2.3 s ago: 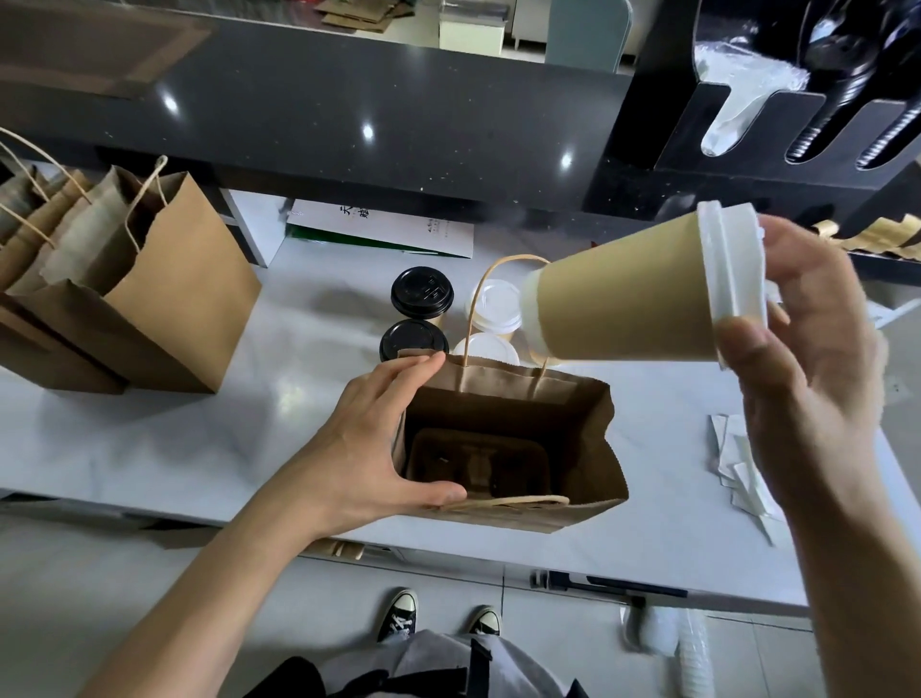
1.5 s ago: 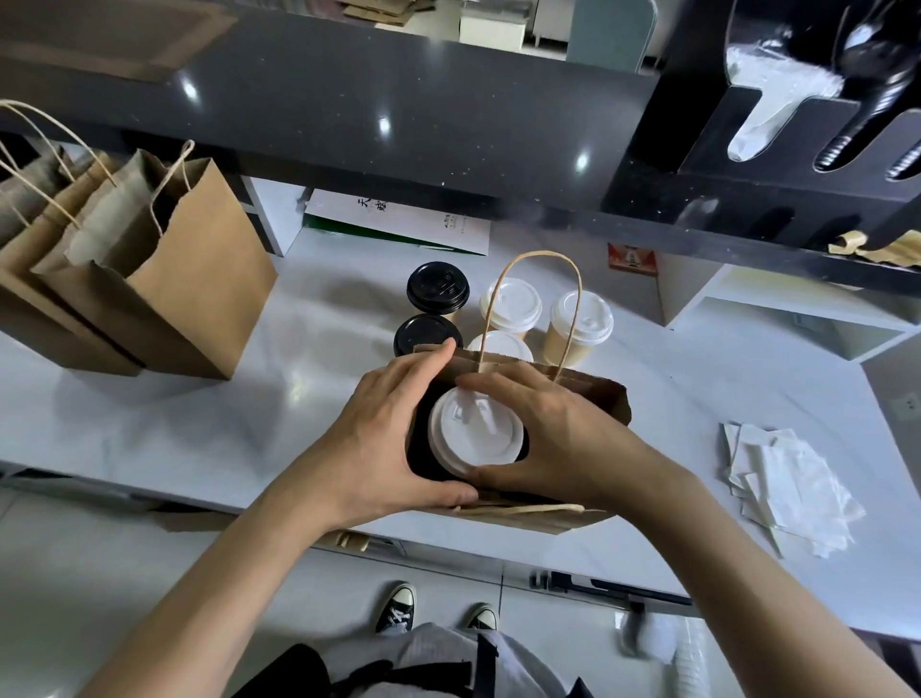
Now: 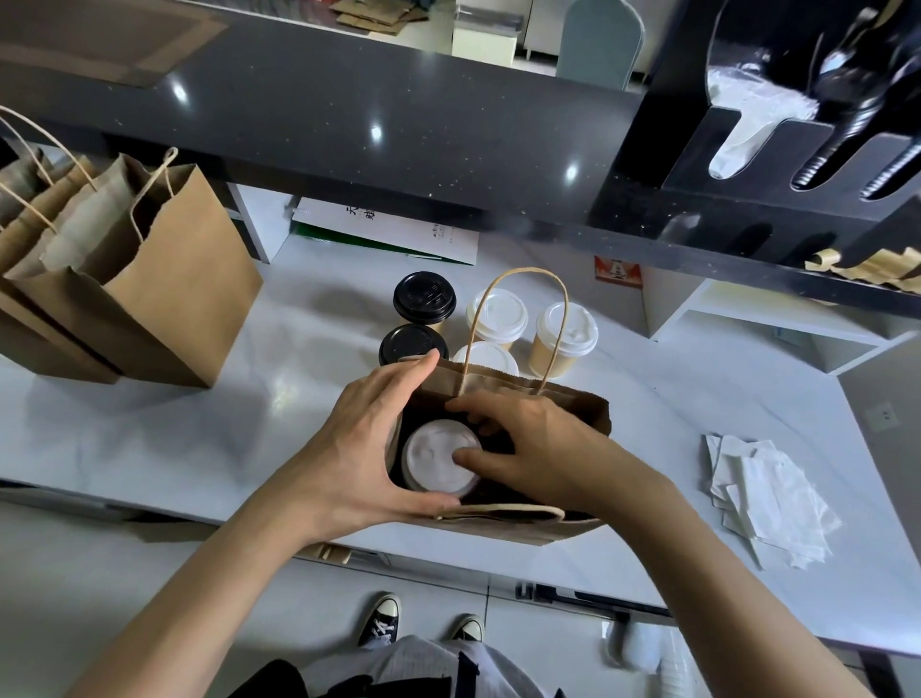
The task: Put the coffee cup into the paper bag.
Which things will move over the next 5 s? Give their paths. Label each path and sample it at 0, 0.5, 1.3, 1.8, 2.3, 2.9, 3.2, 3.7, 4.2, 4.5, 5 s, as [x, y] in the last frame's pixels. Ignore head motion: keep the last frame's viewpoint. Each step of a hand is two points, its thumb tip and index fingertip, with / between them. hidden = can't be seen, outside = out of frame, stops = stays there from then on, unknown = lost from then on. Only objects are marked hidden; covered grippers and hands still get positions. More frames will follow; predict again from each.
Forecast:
paper coffee cup with white lid: [563, 337] [563, 337] [557, 334] [602, 335] [683, 312] [547, 446] [525, 453] [514, 461] [512, 467] [513, 468] [504, 469]
left hand: [456, 512]/[440, 353] [458, 508]/[445, 356] [455, 513]/[439, 362] [463, 517]/[450, 364] [460, 519]/[452, 366] stops
right hand: [462, 449]/[450, 399] [612, 333]/[608, 337] [537, 347]/[576, 294] [575, 346]/[623, 303] [716, 330]/[770, 268] [527, 496]/[538, 386] [512, 491]/[523, 407] [508, 487]/[517, 417] [505, 481]/[520, 430] [530, 470]/[528, 428] [508, 477]/[515, 428]

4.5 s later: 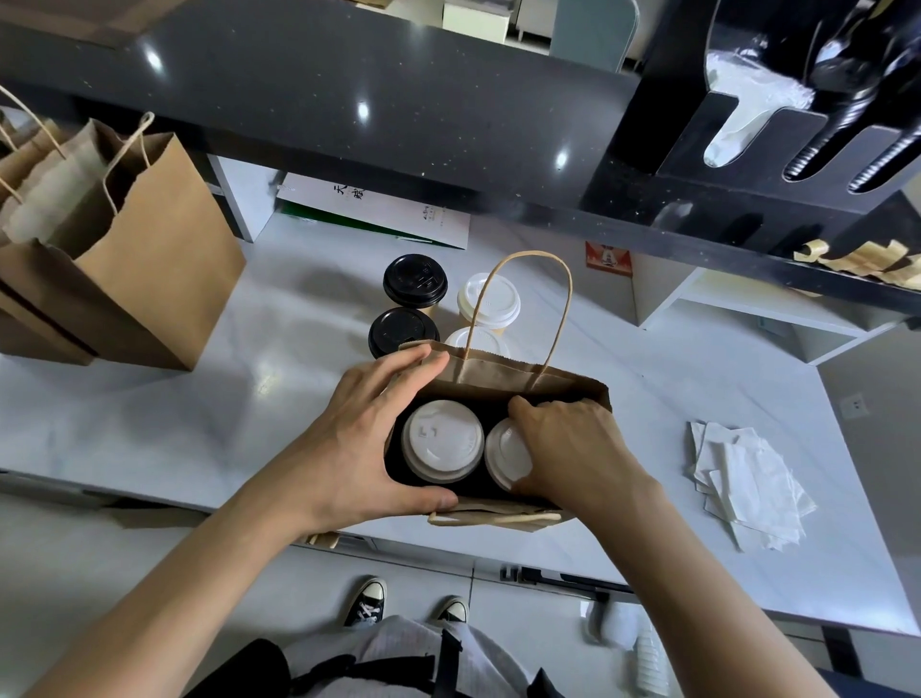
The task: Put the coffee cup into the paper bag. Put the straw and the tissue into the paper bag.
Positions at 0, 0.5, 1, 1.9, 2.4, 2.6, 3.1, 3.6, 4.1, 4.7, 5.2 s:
paper coffee cup with white lid: [442, 439] [442, 439] [442, 439] [578, 446] [637, 403] [631, 395] [628, 388] [628, 388] hidden hidden hidden
paper coffee cup with white lid: [507, 453] [497, 454] [521, 469] [660, 477] [716, 415] [708, 400] [700, 396] [700, 396] hidden hidden hidden
brown paper bag with handles: [492, 442] [485, 440] [497, 449] [641, 459] [702, 403] [700, 395] [707, 393] [712, 392] [712, 392] hidden hidden
left hand: [451, 505]/[449, 355] [450, 506]/[448, 355] [455, 513]/[466, 365] [613, 507]/[618, 372] [694, 444]/[658, 333] [685, 429]/[654, 329] [666, 406]/[659, 327] [669, 379]/[664, 329] [822, 220]/[836, 210] outside outside
right hand: [521, 455]/[520, 414] [500, 462]/[507, 414] [597, 456]/[591, 430] [757, 471]/[742, 433] [785, 386]/[764, 363] [776, 369]/[755, 348] [778, 374]/[757, 351] [797, 359]/[775, 339] [896, 211]/[895, 196] outside outside

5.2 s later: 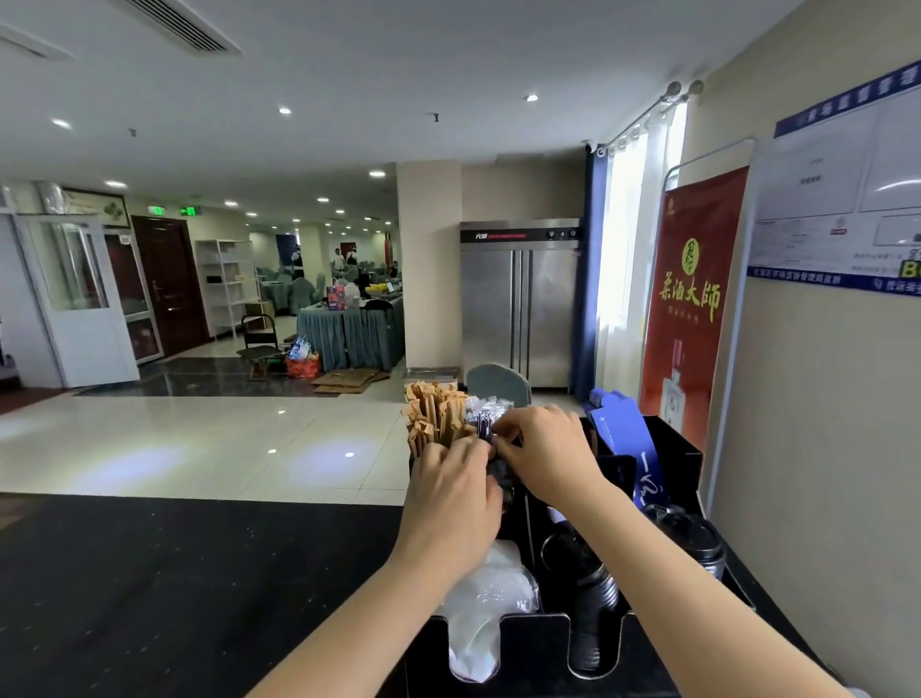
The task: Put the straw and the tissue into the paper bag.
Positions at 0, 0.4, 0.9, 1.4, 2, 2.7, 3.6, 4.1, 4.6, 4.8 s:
wrapped black straws: hidden hidden hidden hidden hidden [501, 420] [545, 449] [526, 636] outside outside
left hand: [492, 468]/[494, 449] [479, 466]/[482, 446] [478, 462]/[484, 450] [484, 458]/[495, 436] [478, 462]/[492, 451] [486, 464]/[489, 432] [550, 466]/[561, 462] [555, 673]/[564, 675] outside outside
right hand: [496, 432]/[493, 432] [474, 439]/[473, 437] [471, 447]/[474, 441] [499, 434]/[496, 418] [472, 440]/[475, 436] [510, 422]/[511, 419] [537, 393]/[533, 378] [525, 565]/[513, 551] outside outside

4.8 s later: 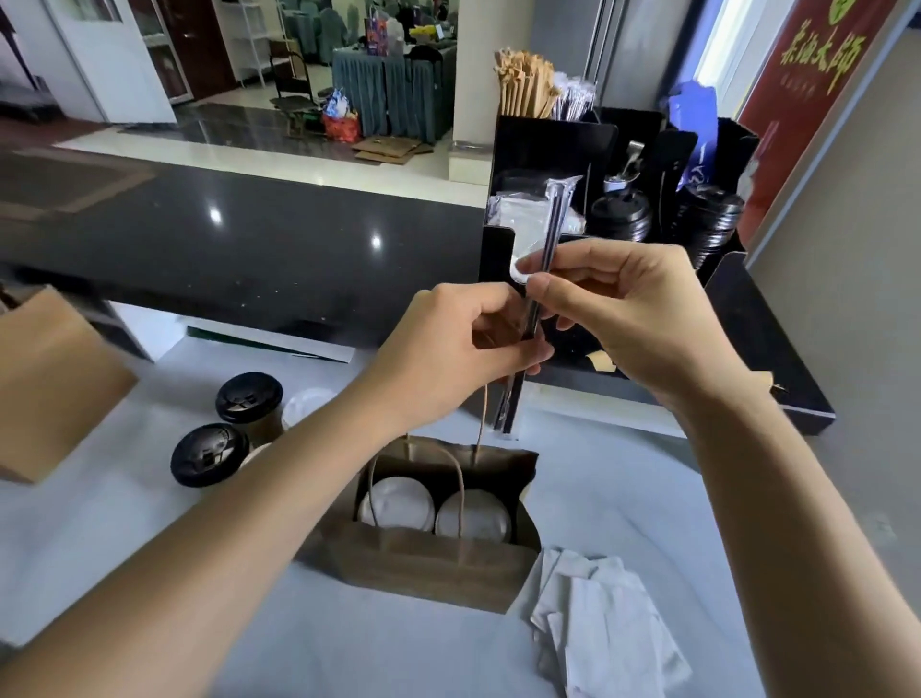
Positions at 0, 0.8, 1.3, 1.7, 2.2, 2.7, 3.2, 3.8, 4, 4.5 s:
brown paper bag with handles: [429, 530] [423, 534] [426, 521] [426, 515] [425, 508] [421, 513] [436, 513] stops
wrapped black straws: [532, 307] [483, 410] [449, 447] [420, 456] hidden hidden hidden hidden hidden hidden
left hand: [545, 349]/[534, 340] [373, 457]/[375, 450] [390, 548]/[393, 449] [389, 557]/[381, 427] [389, 559]/[379, 421] [395, 538]/[386, 424] [388, 531]/[401, 435] [386, 531]/[403, 439] [395, 539]/[403, 440] [388, 535]/[400, 442]
right hand: [535, 286]/[526, 268] [482, 407]/[476, 392] [453, 454]/[447, 447] [441, 460]/[430, 456] [448, 464]/[441, 466] [465, 464]/[455, 471] [562, 473]/[550, 473] [571, 619]/[590, 609] [567, 642]/[594, 632] [614, 627]/[597, 631]

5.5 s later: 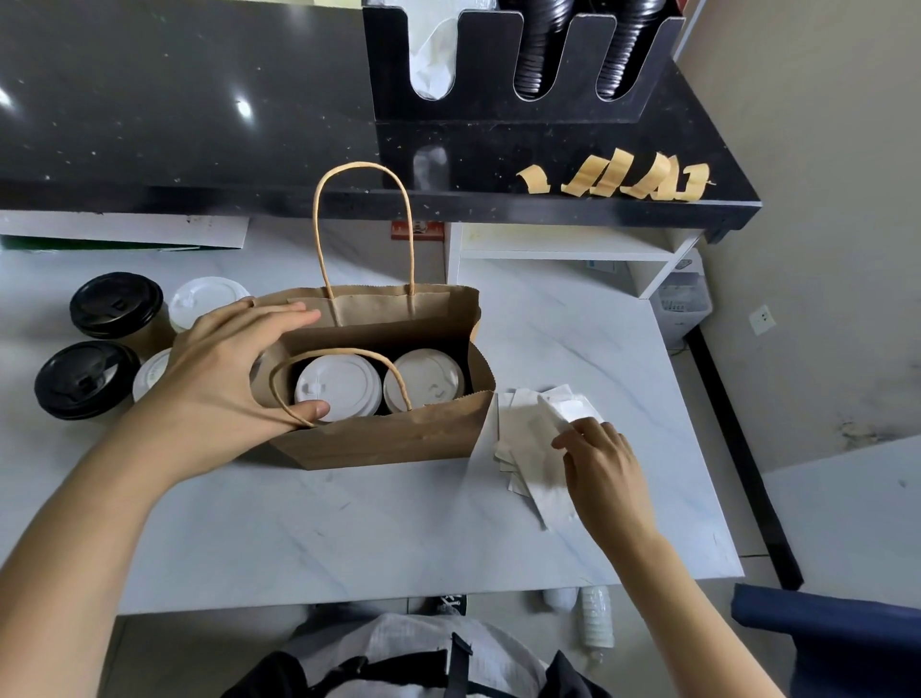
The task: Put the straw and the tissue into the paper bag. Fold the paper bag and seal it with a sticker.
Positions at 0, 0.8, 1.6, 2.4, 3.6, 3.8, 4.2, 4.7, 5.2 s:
white tissue: [568, 439] [575, 432] [555, 388] [316, 308] [344, 361] [344, 361] [344, 361] hidden hidden
left hand: [322, 410]/[320, 310] [320, 412]/[318, 314] [326, 423]/[323, 314] [328, 423]/[305, 287] [269, 364]/[247, 310] [280, 396]/[260, 340] [278, 406]/[278, 371] [287, 384]/[268, 361] [300, 371]/[304, 336]
right hand: [577, 466]/[563, 459] [560, 458]/[559, 466] [584, 372]/[576, 375] [362, 340]/[348, 339] [492, 315]/[499, 323] [494, 331]/[475, 353] [446, 380]/[448, 360] [458, 366]/[461, 351] [459, 363]/[466, 336]

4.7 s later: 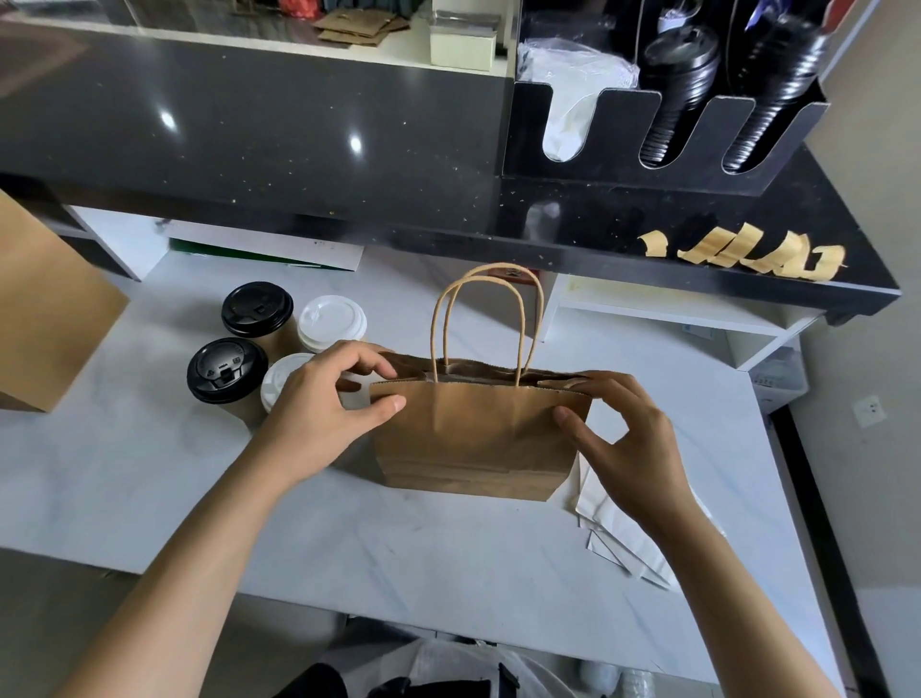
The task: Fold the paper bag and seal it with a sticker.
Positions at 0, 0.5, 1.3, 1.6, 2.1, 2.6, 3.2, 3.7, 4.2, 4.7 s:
left hand: [399, 404]/[389, 381] [414, 394]/[423, 364] [526, 400]/[533, 339] [531, 400]/[547, 336] [533, 392]/[545, 332] [541, 388]/[555, 329] [548, 387]/[554, 326] stops
right hand: [559, 414]/[565, 400] [559, 411]/[571, 386] [561, 410]/[568, 392] [560, 407]/[571, 390] [570, 402]/[566, 393] [571, 396]/[567, 388] [571, 396]/[567, 387] [574, 392]/[568, 384] [608, 336]/[602, 335] [659, 247]/[667, 239]

